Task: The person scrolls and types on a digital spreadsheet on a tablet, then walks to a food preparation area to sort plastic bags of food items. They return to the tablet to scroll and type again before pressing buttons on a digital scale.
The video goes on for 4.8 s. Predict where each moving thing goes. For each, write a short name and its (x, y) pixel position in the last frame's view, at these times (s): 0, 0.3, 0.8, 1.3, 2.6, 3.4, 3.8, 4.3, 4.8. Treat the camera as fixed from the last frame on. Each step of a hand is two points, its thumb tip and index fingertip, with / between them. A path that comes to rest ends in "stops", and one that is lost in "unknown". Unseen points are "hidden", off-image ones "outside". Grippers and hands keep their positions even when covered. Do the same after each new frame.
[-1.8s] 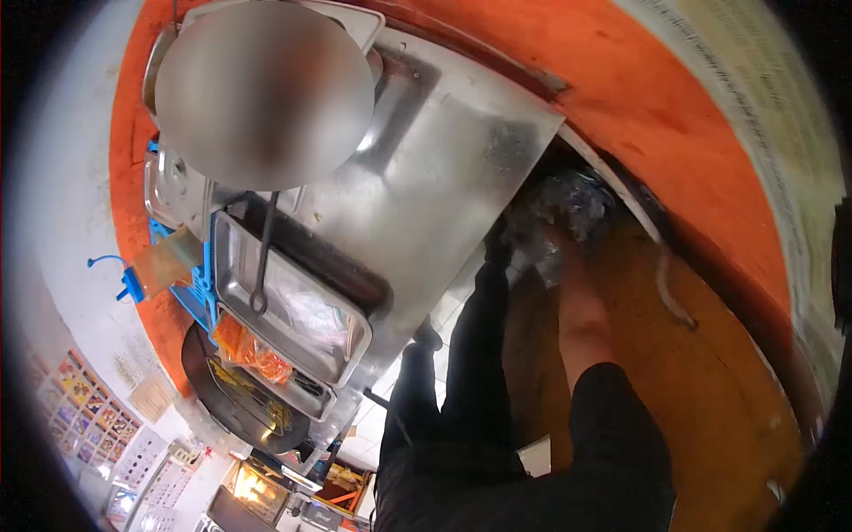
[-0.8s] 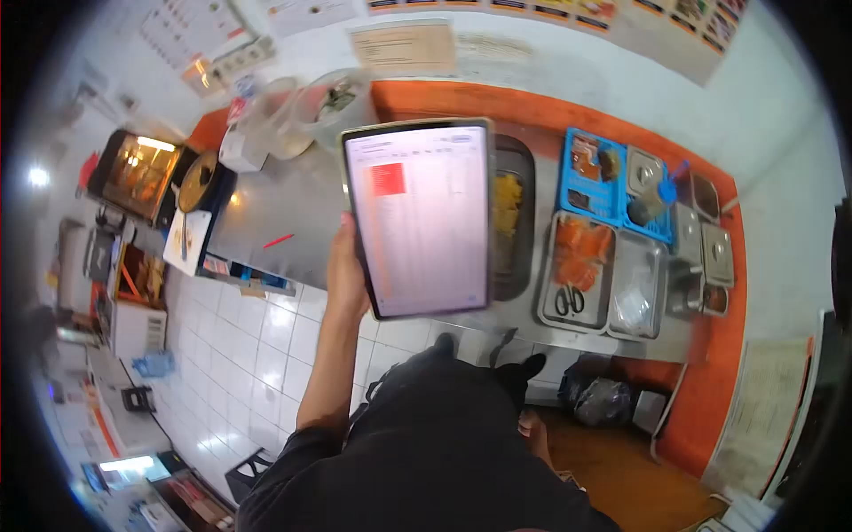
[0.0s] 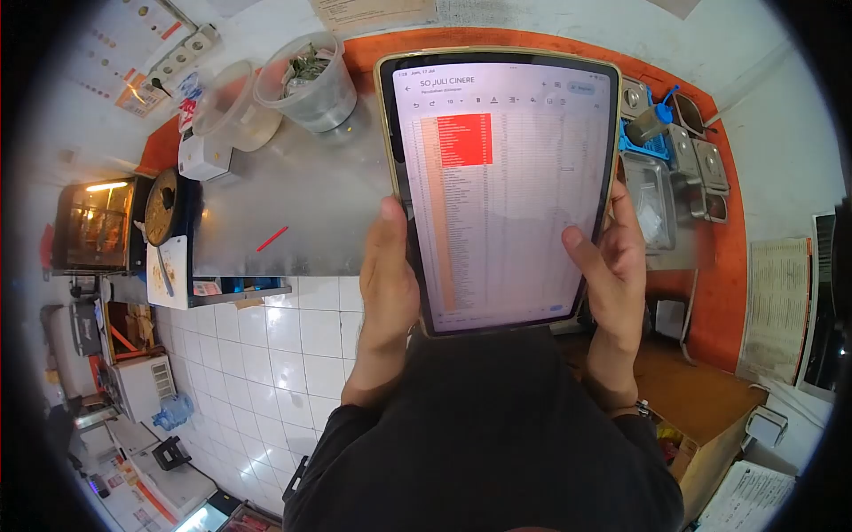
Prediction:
tablet with gold-edged case: (498, 193) (488, 210) (471, 222) (466, 220) (476, 245) (444, 230) (445, 237) (465, 220) (474, 212)
left hand: (378, 204)/(427, 184) (366, 220)/(417, 196) (362, 223)/(407, 205) (355, 226)/(403, 209) (362, 258)/(414, 240) (330, 244)/(373, 213) (375, 287)/(356, 216) (416, 313)/(363, 217) (471, 322)/(377, 226)
right hand: (567, 234)/(587, 171) (557, 233)/(587, 165) (535, 281)/(564, 206) (531, 268)/(557, 201) (560, 252)/(607, 187) (500, 319)/(543, 226) (504, 331)/(542, 222) (542, 300)/(563, 197) (544, 259)/(554, 182)

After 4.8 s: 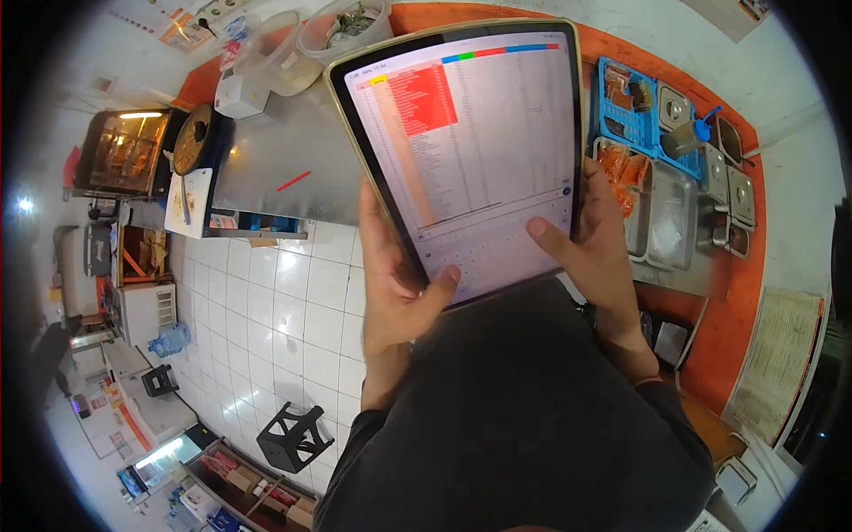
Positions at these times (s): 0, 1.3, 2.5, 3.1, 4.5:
tablet with gold-edged case: (469, 165) (501, 189) (221, 342) (150, 352) (116, 296)
left hand: (448, 273)/(373, 163) (485, 273)/(421, 182) (213, 384)/(216, 357) (157, 387)/(162, 376) (123, 314)/(123, 319)
right hand: (533, 225)/(558, 154) (578, 199)/(562, 167) (230, 331)/(221, 303) (151, 331)/(141, 308) (121, 283)/(111, 268)

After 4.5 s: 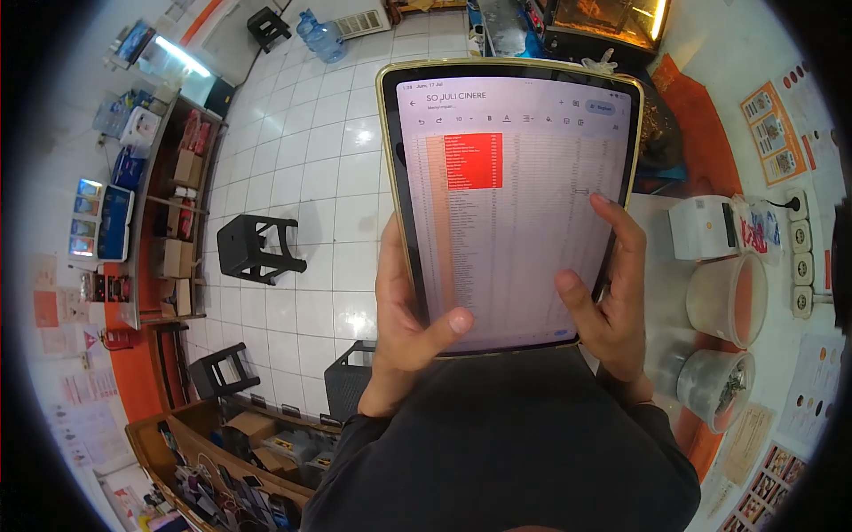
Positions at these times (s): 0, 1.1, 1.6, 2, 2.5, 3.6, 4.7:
tablet with gold-edged case: (506, 209) (407, 124) (402, 119) (396, 111) (389, 111) (350, 120) (310, 139)
left hand: (474, 311)/(413, 198) (348, 181)/(353, 117) (346, 171)/(353, 114) (346, 165)/(351, 105) (339, 163)/(347, 105) (306, 174)/(318, 114) (274, 191)/(276, 144)
right hand: (560, 275)/(596, 199) (430, 195)/(525, 130) (418, 183)/(488, 120) (407, 163)/(454, 110) (405, 161)/(469, 109) (368, 174)/(453, 109) (341, 202)/(370, 140)

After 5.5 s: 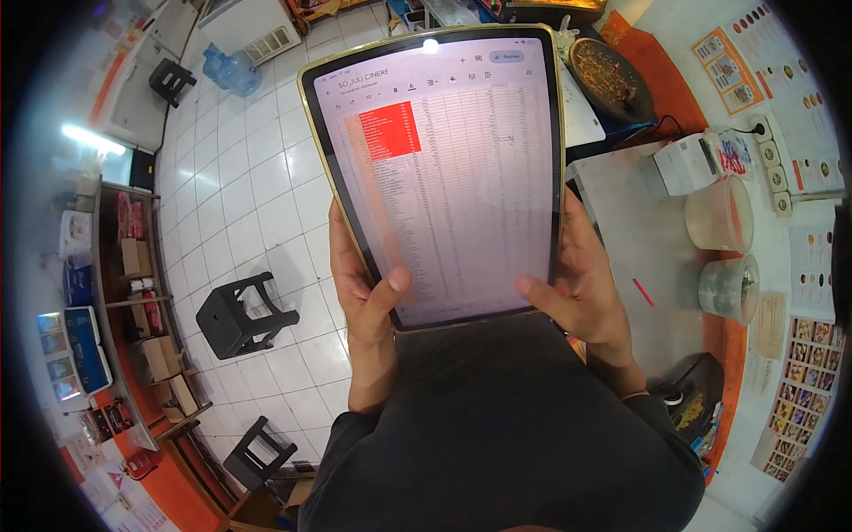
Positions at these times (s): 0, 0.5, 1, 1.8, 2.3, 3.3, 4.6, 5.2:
tablet with gold-edged case: (442, 180) (434, 175) (404, 210) (322, 251) (391, 215) (442, 136) (397, 124) (348, 129)
left hand: (408, 270)/(344, 186) (404, 265)/(351, 185) (318, 238)/(366, 203) (282, 272)/(288, 248) (310, 239)/(347, 214) (401, 225)/(400, 229) (375, 125)/(372, 112) (344, 131)/(342, 116)
right hand: (523, 278)/(545, 178) (508, 297)/(536, 172) (495, 282)/(477, 201) (486, 326)/(480, 307) (458, 207)/(421, 214) (477, 126)/(458, 141) (472, 160)/(482, 160) (470, 160)/(484, 158)

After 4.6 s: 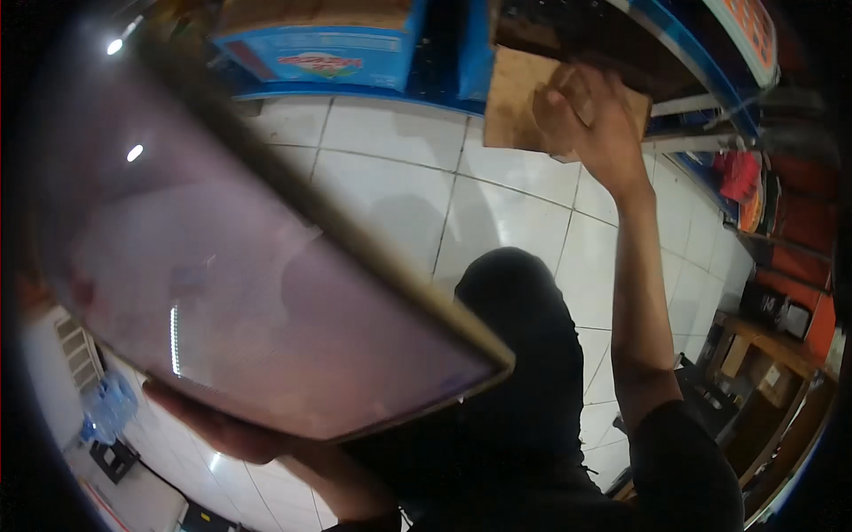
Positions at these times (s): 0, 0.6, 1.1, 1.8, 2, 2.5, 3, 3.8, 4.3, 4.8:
tablet with gold-edged case: (233, 273) (222, 498) (234, 471) (234, 448) (231, 434) (241, 414) (243, 398) (246, 395) (241, 396) (234, 396)
left hand: (211, 417)/(154, 390) outside/(181, 528) (230, 517)/(177, 494) (230, 504)/(184, 489) (218, 487)/(174, 470) (231, 480)/(181, 460) (232, 489)/(181, 460) (235, 480)/(186, 451) (227, 486)/(179, 454) (224, 486)/(178, 458)
right hand: (564, 88)/(580, 65) (571, 95)/(591, 54) (564, 68)/(590, 41) outside outside outside unknown

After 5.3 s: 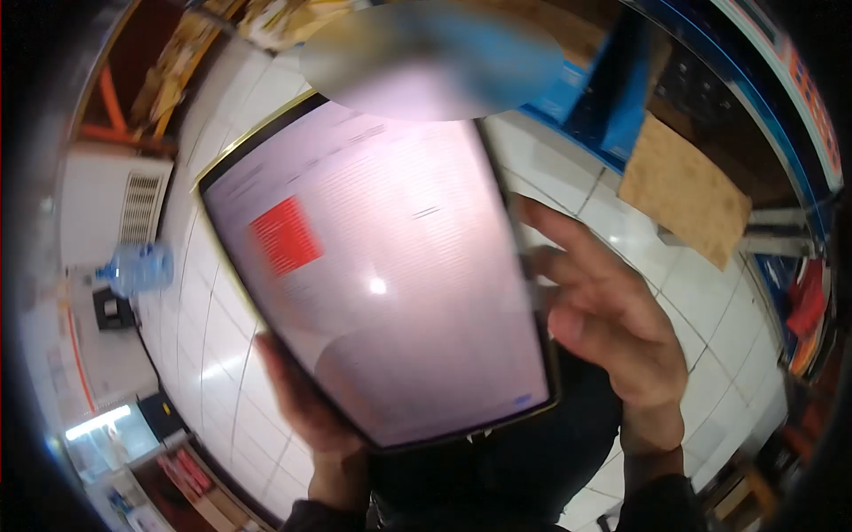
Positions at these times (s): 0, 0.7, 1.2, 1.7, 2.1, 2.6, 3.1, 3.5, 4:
tablet with gold-edged case: (393, 266) (394, 332) (394, 330) (396, 324) (392, 331) (383, 330) (388, 319) (384, 315) (382, 324)
left hand: (250, 359)/(272, 298) (246, 405)/(296, 326) (244, 409)/(294, 321) (248, 426)/(291, 332) (253, 427)/(289, 328) (304, 444)/(289, 310) (349, 441)/(295, 312) (374, 442)/(289, 325) (395, 439)/(289, 328)
right hand: (548, 329)/(526, 202) (517, 400)/(553, 244) (530, 395)/(561, 238) (516, 399)/(560, 237) (517, 433)/(563, 247) (508, 445)/(563, 247) (530, 425)/(598, 250) (534, 425)/(601, 251) (549, 392)/(578, 255)

